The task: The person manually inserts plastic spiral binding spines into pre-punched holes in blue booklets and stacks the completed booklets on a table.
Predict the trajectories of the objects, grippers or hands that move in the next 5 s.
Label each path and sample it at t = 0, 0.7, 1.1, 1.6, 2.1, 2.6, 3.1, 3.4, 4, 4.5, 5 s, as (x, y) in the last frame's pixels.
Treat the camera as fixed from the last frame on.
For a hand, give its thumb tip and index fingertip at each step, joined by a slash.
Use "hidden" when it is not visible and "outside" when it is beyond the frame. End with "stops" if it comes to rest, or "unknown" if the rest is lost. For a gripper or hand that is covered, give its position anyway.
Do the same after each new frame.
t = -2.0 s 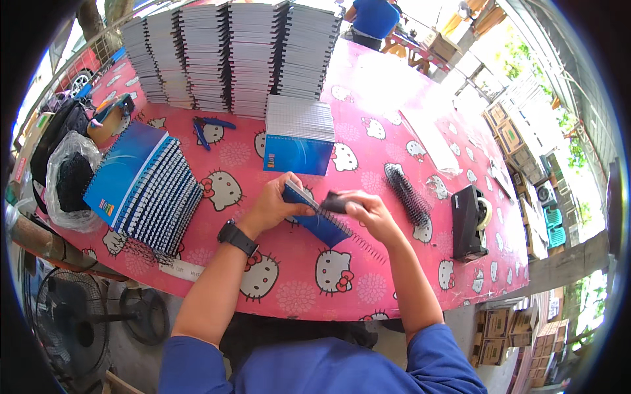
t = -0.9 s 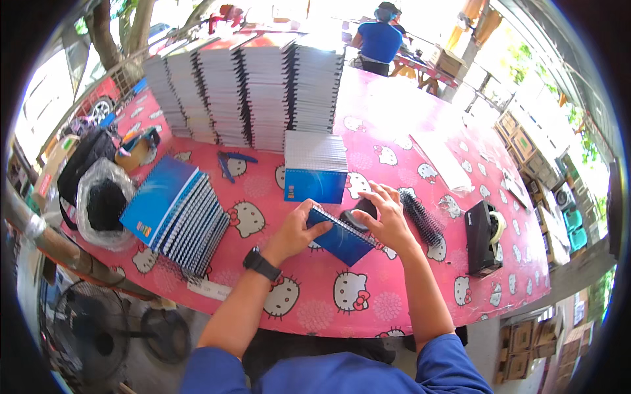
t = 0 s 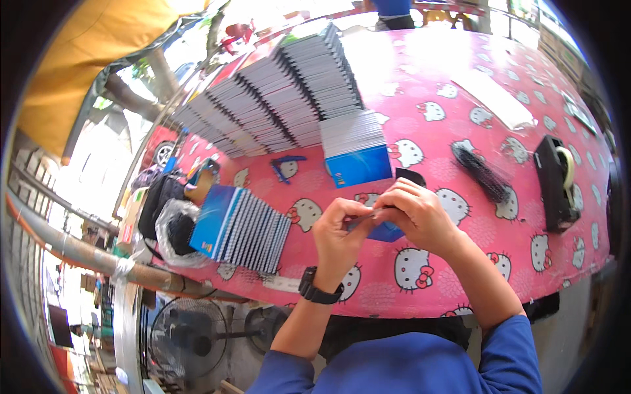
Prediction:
blue booklet: (381, 228) (194, 226) (212, 220) stops
blue booklet: (359, 166) (359, 166) (358, 168) (355, 193) (350, 208) (348, 200) (350, 204) (353, 205) (357, 210) stops
black curved hand tool: (410, 177) (410, 177) (410, 177) (410, 177) (410, 177) (410, 177) (410, 177) (410, 177) (410, 177) (398, 194) (392, 196)
black spiral coil: (373, 214) (203, 213) (224, 224) stops
black spiral coil: hidden hidden hidden hidden (484, 172) (445, 167) (395, 197) (395, 202) (395, 207) (407, 237) (418, 235)
left hand: (373, 217)/(365, 212) (202, 162)/(206, 165) (210, 156)/(210, 145) (347, 196)/(350, 174) (362, 207)/(366, 200) (371, 196)/(371, 192) (372, 201)/(372, 197) (376, 204)/(376, 199) (387, 213)/(381, 200) (388, 218)/(382, 208) (372, 218)/(363, 207)
right hand: (379, 217)/(383, 208) (382, 198)/(380, 177) (377, 163)/(376, 153) (360, 197)/(360, 191) (454, 168)/(459, 158) (429, 165)/(424, 159) (389, 196)/(386, 192) (392, 204)/(384, 193) (392, 201)/(380, 177) (405, 218)/(394, 187) (397, 212)/(393, 189)

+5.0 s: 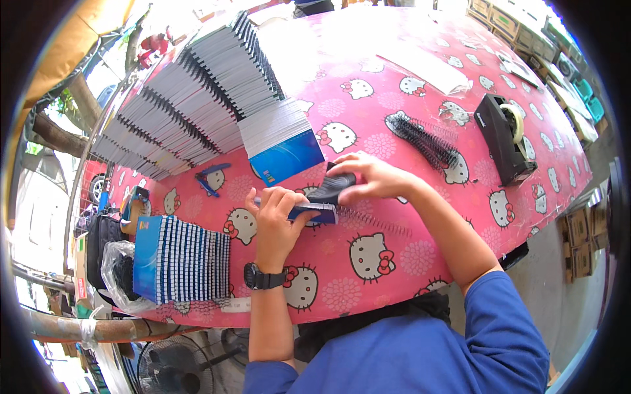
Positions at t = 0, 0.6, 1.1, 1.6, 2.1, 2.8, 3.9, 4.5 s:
blue booklet: (298, 210) (298, 212) (297, 214) (307, 212) (316, 214) (321, 210) (335, 220) (176, 231)
black curved hand tool: (333, 185) (332, 192) (326, 194) (323, 198) (320, 197) (357, 169) (368, 172) (368, 172)
black spiral coil: (370, 220) (364, 206) (359, 216) (339, 208) (336, 211) (325, 203) (313, 204) (157, 207)
left hand: (316, 213)/(304, 203) (321, 215)/(304, 207) (321, 213)/(290, 181) (306, 209)/(284, 198) (313, 212)/(293, 198) (316, 207)/(297, 196) (319, 207)/(306, 198) (144, 269)/(121, 255)
right hand: (342, 200)/(333, 177) (351, 186)/(334, 177) (346, 187)/(334, 178) (345, 192)/(331, 180) (345, 186)/(333, 173) (370, 160)/(350, 149) (325, 208)/(324, 199) (358, 145)/(360, 111)

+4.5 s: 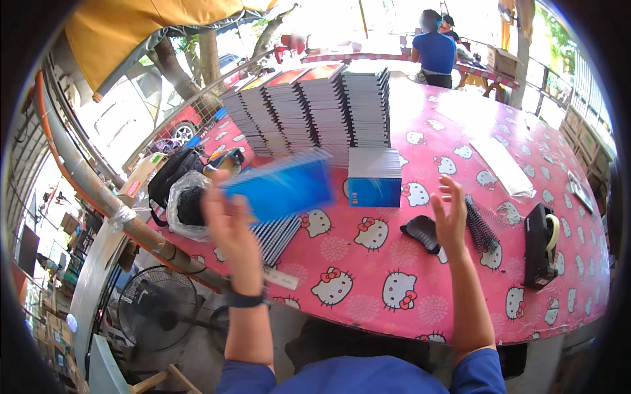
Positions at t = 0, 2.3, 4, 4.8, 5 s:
blue booklet: (280, 188) (232, 195) stops
blue booklet: (375, 192) (374, 223) (371, 219) (380, 230) (381, 231)
black curved hand tool: (421, 232) (421, 232) (421, 232) (423, 218) (417, 215)
black spiral coil: (276, 165) (245, 200) stops
black spiral coil: hidden (415, 231) (423, 244) (429, 250) (430, 255)
left hand: (241, 196)/(225, 178) (382, 223)/(382, 216) (403, 229)/(400, 217) (385, 235)/(382, 224) (391, 241)/(386, 229)
right hand: (424, 203)/(435, 179) (409, 234)/(407, 224) (487, 199)/(483, 211) (421, 228)/(428, 209) (414, 236)/(419, 210)

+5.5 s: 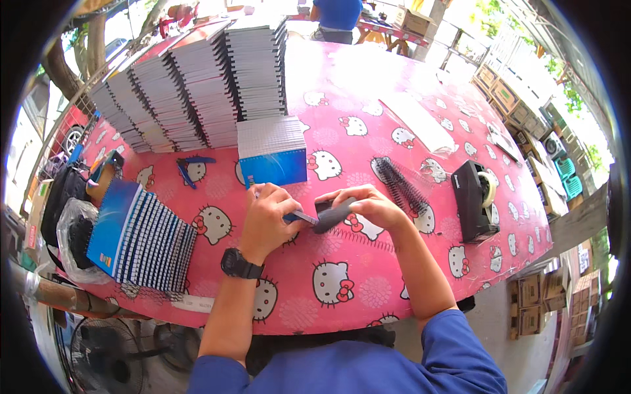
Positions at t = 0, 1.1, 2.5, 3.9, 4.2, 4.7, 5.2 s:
blue booklet: (290, 212) (308, 211) (306, 211) (318, 225) (313, 223) (272, 226) (119, 219)
black curved hand tool: (333, 214) (329, 199) (339, 179) (338, 188) stops
black spiral coil: (350, 237) (324, 213) (309, 200) (301, 208) (304, 206) (311, 213) (103, 208)
left hand: (305, 224)/(297, 211) (307, 211)/(284, 196) (284, 201)/(283, 197) (299, 210)/(298, 206) (301, 208)/(295, 204) (265, 248)/(244, 214) (93, 239)/(87, 239)
right hand: (353, 203)/(337, 204) (349, 197)/(328, 196) (337, 196)/(334, 181) (300, 209)/(312, 198) (302, 204)/(308, 199) (275, 179)/(273, 166) (140, 172)/(142, 163)

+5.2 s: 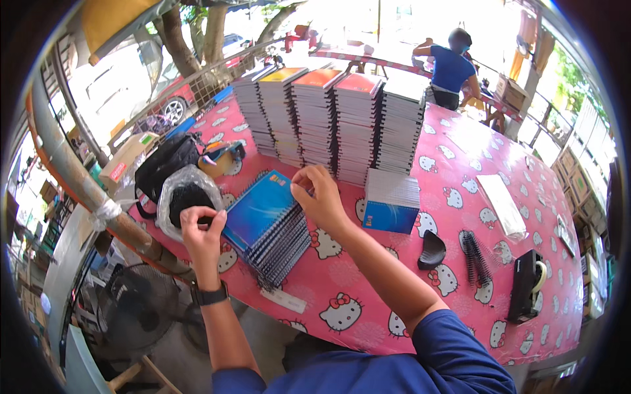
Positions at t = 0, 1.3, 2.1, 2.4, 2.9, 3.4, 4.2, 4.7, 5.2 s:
blue booklet: (389, 217) (393, 217) (387, 246) (386, 246) (386, 247) (386, 246) (386, 244) (388, 245) (393, 246)
black spiral coil: hidden (471, 264) (432, 256) (427, 260) (425, 258) (428, 256) (427, 255) (422, 262) (427, 269)
left hand: (216, 212)/(209, 209) (396, 207)/(398, 201) (403, 253)/(404, 248) (403, 253)/(404, 248) (407, 256)/(408, 250) (410, 258)/(413, 243) (412, 255)/(408, 248) (415, 264)/(413, 252) (415, 263)/(414, 255)
right hand: (290, 181)/(292, 174) (457, 252)/(462, 248) (426, 258)/(424, 250) (423, 258)/(420, 252) (421, 264)/(417, 243) (421, 262)/(419, 250) (422, 258)/(420, 246) (423, 257)/(418, 241) (422, 274)/(421, 244)

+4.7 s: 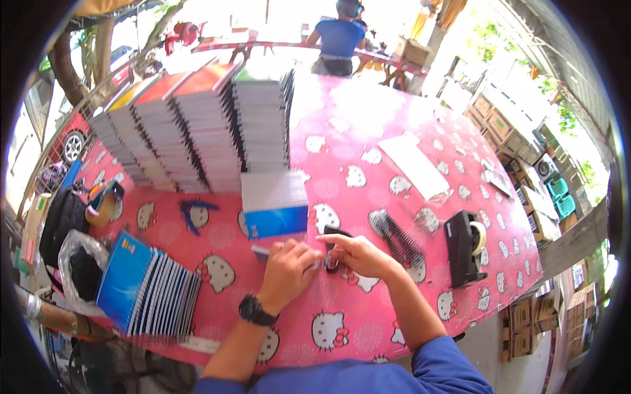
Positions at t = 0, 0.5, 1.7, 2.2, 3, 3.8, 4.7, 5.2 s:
blue booklet: (286, 257) (291, 257) (278, 271) (285, 266) (301, 266) (307, 268) (268, 307) (97, 273)
black curved hand tool: (336, 244) (337, 249) (330, 265) (326, 256) (322, 250) (322, 231) stops
black spiral coil: (333, 262) (339, 272) (335, 289) (335, 285) (305, 263) (309, 255) (251, 295) (73, 264)
left hand: (323, 269)/(317, 258) (323, 270)/(319, 261) (303, 280)/(304, 271) (299, 275)/(297, 255) (295, 265)/(279, 251) (302, 262)/(287, 250) (263, 296)/(245, 286) (93, 295)/(74, 280)
right hand: (333, 256)/(322, 240) (340, 269)/(328, 239) (343, 276)/(325, 266) (328, 274)/(321, 259) (322, 253)/(314, 245) (301, 267)/(303, 238) (263, 300)/(256, 289) (177, 219)/(179, 185)

